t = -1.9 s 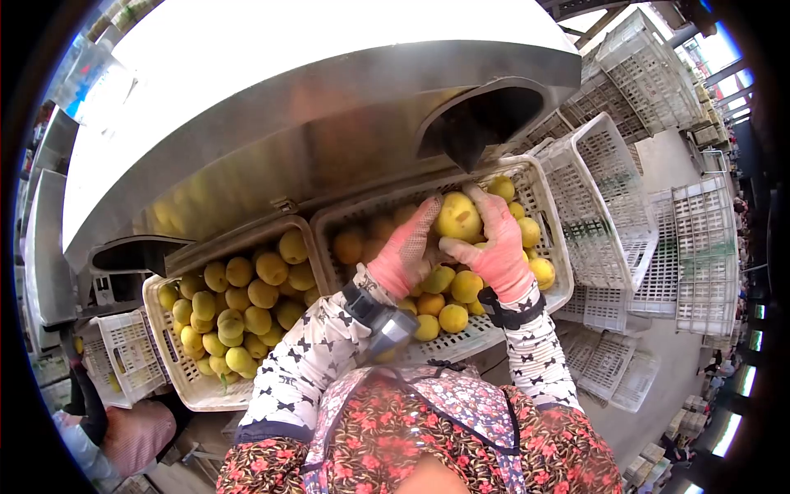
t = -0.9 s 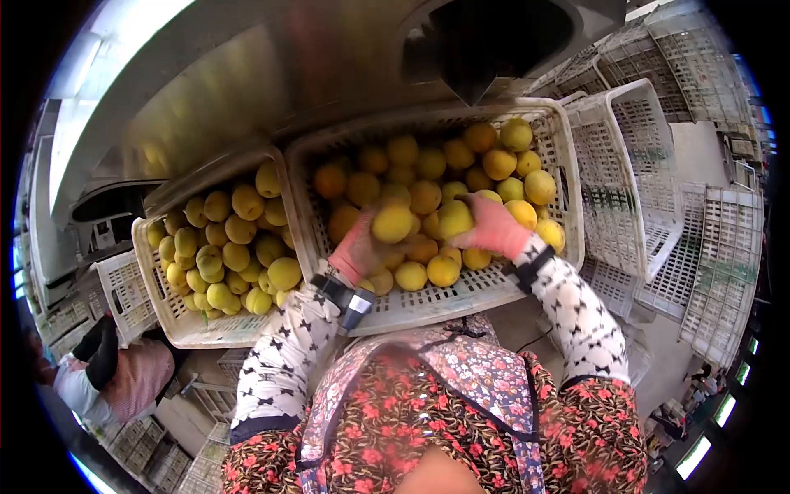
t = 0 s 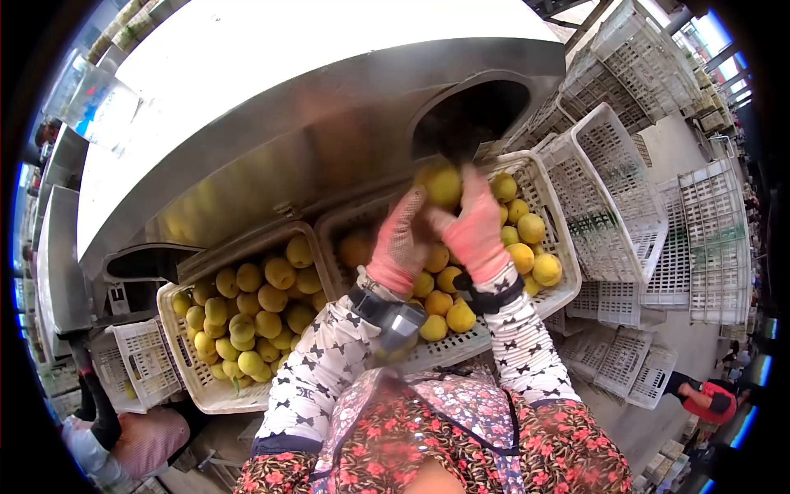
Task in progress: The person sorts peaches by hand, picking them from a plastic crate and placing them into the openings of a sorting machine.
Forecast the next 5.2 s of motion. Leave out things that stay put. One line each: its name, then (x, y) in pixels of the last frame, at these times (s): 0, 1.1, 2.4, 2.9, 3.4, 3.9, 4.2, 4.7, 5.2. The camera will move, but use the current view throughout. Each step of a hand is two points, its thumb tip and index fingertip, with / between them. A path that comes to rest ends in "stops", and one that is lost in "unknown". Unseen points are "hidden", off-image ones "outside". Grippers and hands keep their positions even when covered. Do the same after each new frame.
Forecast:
yellow peach: hidden hidden (394, 252) (412, 217) (442, 197) hidden hidden hidden hidden
yellow peach: hidden hidden (399, 286) (419, 266) (428, 250) (422, 207) (462, 140) hidden hidden
left hand: (409, 196)/(419, 189) (410, 283)/(404, 251) (392, 261)/(393, 250) (383, 221)/(423, 214) (426, 208)/(427, 192) (406, 196)/(417, 186) (390, 199)/(402, 198) (394, 266)/(376, 250) (405, 268)/(384, 241)
right hand: (421, 204)/(461, 156) (470, 204)/(486, 153) (426, 266)/(438, 247) (457, 214)/(487, 166) (439, 221)/(452, 172) (426, 221)/(456, 163) (441, 156)/(477, 133) (402, 230)/(417, 215) (458, 181)/(495, 139)

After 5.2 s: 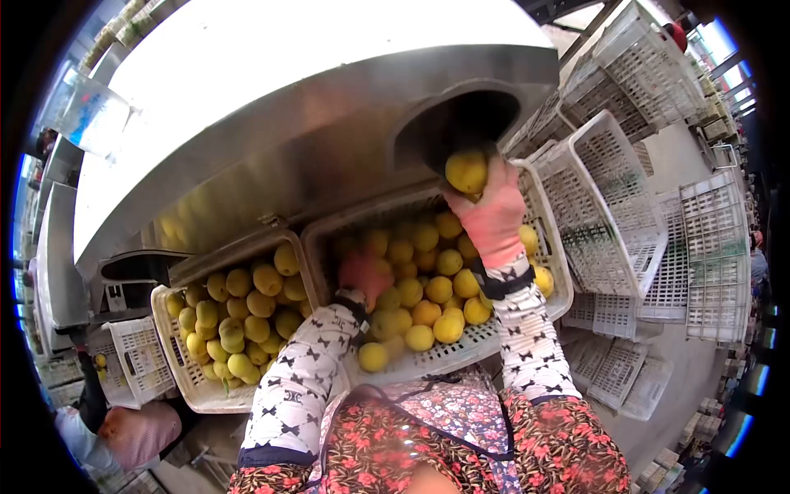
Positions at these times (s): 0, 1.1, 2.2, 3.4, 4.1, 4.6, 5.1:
yellow-green peach: hidden hidden (365, 311) (433, 266) hidden hidden hidden
yellow-green peach: hidden hidden hidden (395, 257) (417, 232) (434, 138) hidden
orange peach: hidden hidden (333, 303) (349, 253) (371, 227) (378, 220) (450, 195)
golden peach: hidden hidden (361, 340) (373, 303) (387, 285) (393, 274) (408, 278)
left hand: (393, 277)/(373, 250) (393, 281)/(370, 259) (307, 309)/(346, 300) (310, 258)/(366, 245) (328, 222)/(386, 215) (343, 216)/(393, 221) (383, 215)/(421, 225)
right hand: (443, 193)/(484, 151) (428, 135)/(456, 118) (376, 335)/(363, 285) (428, 291)/(443, 229) (414, 261)/(430, 196) (427, 170)/(451, 129) (432, 220)/(467, 166)

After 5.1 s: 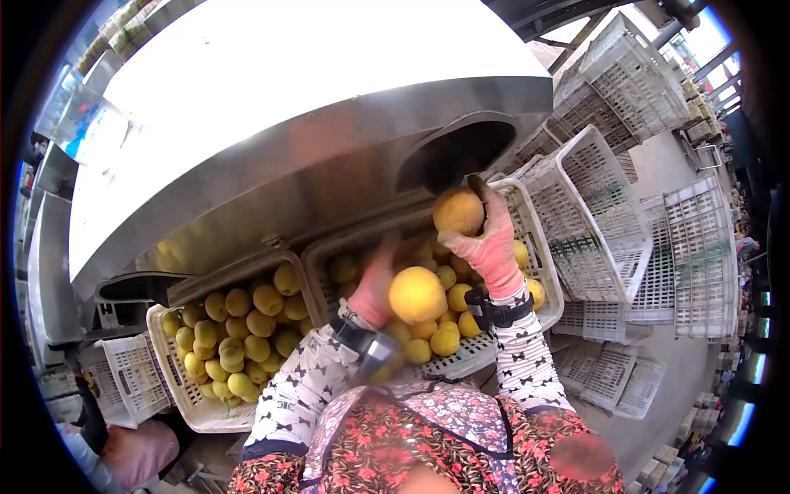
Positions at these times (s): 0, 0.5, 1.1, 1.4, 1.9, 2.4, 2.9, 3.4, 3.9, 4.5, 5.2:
golden peach: (416, 294) (392, 257) (444, 140) hidden hidden hidden hidden hidden hidden hidden hidden
yellow peach: hidden hidden hidden (430, 306) (457, 298) (450, 185) hidden hidden hidden hidden hidden
pale yellow peach: hidden hidden hidden hidden hidden hidden hidden hidden (453, 291) (453, 149) hidden
yellow peach: hidden hidden hidden hidden hidden hidden hidden hidden (399, 348) (408, 258) hidden
yellow-green peach: hidden hidden hidden hidden hidden hidden hidden hidden (381, 373) (410, 302) (425, 263)
left hand: (391, 233)/(426, 242) (400, 265)/(394, 245) (383, 288)/(381, 284) (399, 360)/(388, 340) (400, 366)/(393, 352) (385, 370)/(383, 367) (399, 368)/(389, 361) (394, 367)/(386, 362) (408, 363)/(391, 337) (398, 266)/(410, 260) (426, 244)/(414, 226)
right hand: (442, 236)/(472, 183) (415, 219)/(458, 160) (431, 169)/(469, 139) (439, 336)/(441, 315) (472, 315)/(445, 277) (440, 209)/(461, 158) (428, 168)/(457, 142) (426, 358)/(408, 350) (484, 303)/(442, 271) (447, 176)/(468, 137) (437, 183)/(465, 145)

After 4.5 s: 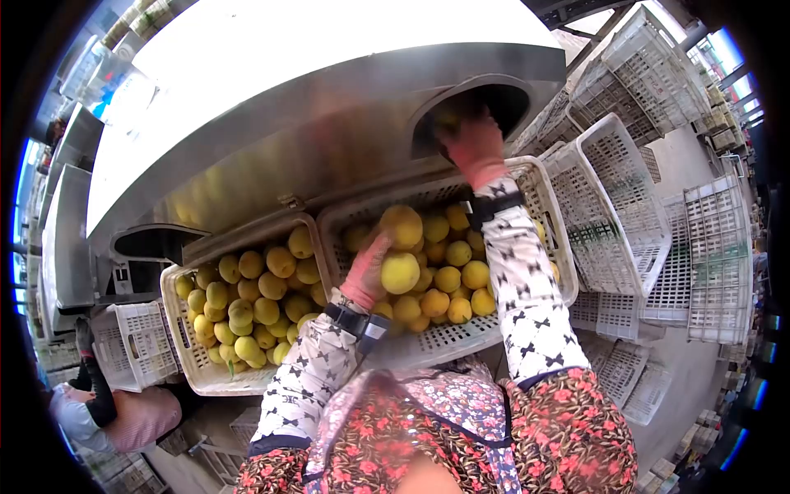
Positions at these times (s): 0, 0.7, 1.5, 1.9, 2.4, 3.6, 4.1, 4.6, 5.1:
yellow-green peach: (399, 272) (414, 232) (443, 208) (453, 104) hidden hidden hidden hidden hidden
golden peach: hidden hidden hidden hidden hidden (418, 296) (467, 227) hidden hidden
yellow-green peach: hidden hidden hidden hidden hidden hidden (420, 221) (431, 198) (467, 142)
yellow peach: hidden hidden hidden hidden hidden hidden (415, 269) (417, 242) (421, 216)
left hand: (387, 234)/(403, 230) (414, 213)/(407, 195) (420, 196)/(425, 179) (394, 257)/(389, 256) (410, 319)/(406, 297) (424, 278)/(406, 283) (399, 227)/(428, 221) (438, 226)/(417, 178) (423, 207)/(420, 186)
right hand: (441, 147)/(464, 108) (431, 154)/(461, 117) (428, 235)/(460, 178) (437, 135)/(464, 115) (446, 289)/(434, 267) (417, 310)/(423, 296) (453, 250)/(483, 194) (457, 208)/(472, 147) (453, 165)/(485, 127)

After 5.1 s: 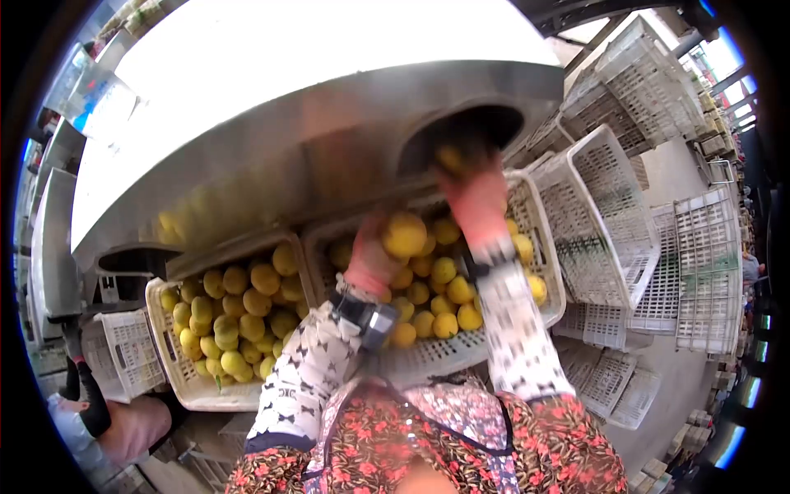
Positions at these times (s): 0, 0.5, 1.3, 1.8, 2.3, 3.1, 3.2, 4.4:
yellow peach: (404, 235) (445, 172) hidden hidden hidden hidden hidden hidden
yellow-green peach: hidden hidden (426, 251) (453, 172) hidden hidden hidden hidden
yellow-green peach: hidden hidden hidden hidden (441, 270) (456, 249) (465, 218) hidden
yellow peach: hidden hidden hidden hidden hidden (418, 270) (409, 265) (425, 222)
left hand: (405, 225)/(403, 203) (390, 216)/(404, 206) (385, 262)/(377, 238) (398, 273)/(389, 244) (400, 275)/(397, 250) (405, 237)/(421, 231) (399, 230)/(411, 218) (415, 215)/(419, 200)
right hand: (436, 181)/(470, 142) (423, 188)/(456, 155) (431, 263)/(424, 231) (441, 192)/(472, 144) (471, 157)/(484, 137) (470, 244)/(461, 210) (451, 226)/(481, 185) (408, 245)/(436, 193)

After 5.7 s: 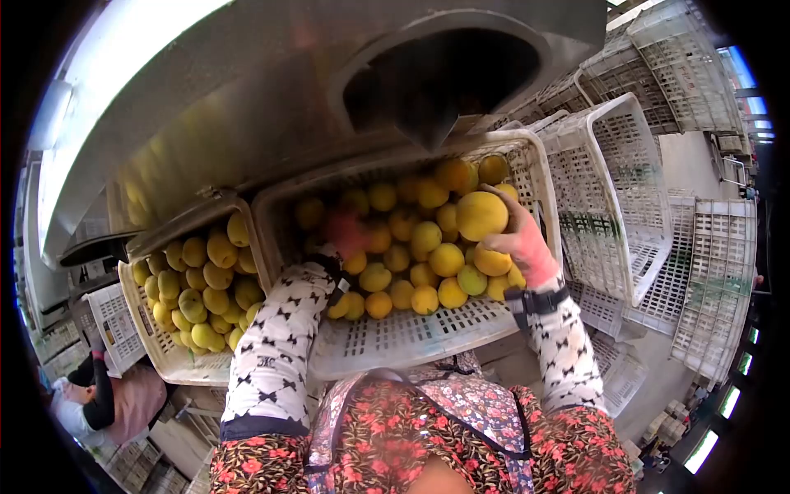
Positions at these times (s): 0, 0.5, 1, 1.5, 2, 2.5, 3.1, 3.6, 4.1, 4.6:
yellow peach: (481, 215) (422, 69) hidden hidden hidden hidden hidden hidden hidden hidden
golden peach: hidden (355, 213) (420, 132) hidden hidden hidden hidden hidden hidden hidden
golden peach: hidden hidden hidden hidden (467, 178) (434, 128) hidden hidden hidden hidden
golden peach: (492, 258) (492, 258) (492, 258) (492, 258) (492, 258) (492, 258) (492, 258) (480, 251) (474, 214) hidden
creased yellow peach: hidden hidden hidden hidden hidden hidden (426, 199) (410, 226) (394, 203) (430, 177)
yellow-green peach: hidden hidden hidden hidden hidden hidden (405, 225) (394, 273) (391, 277) (414, 257)
left hand: (367, 233)/(364, 216) (349, 234)/(352, 202) (332, 177)/(370, 188) (413, 240)/(405, 227) (415, 226)/(413, 213) (448, 196)/(445, 177) (422, 202)/(427, 189) (393, 225)/(423, 224) (363, 218)/(405, 211) (404, 208)/(394, 149)
right hand: (482, 235)/(481, 187) (409, 107)/(463, 53) (384, 169)/(457, 98) (481, 169)/(502, 148) (474, 176)/(459, 168) (422, 155)/(455, 97) (489, 224)/(501, 187) (499, 277)/(483, 220) (445, 241)/(517, 174) (422, 190)/(448, 138)

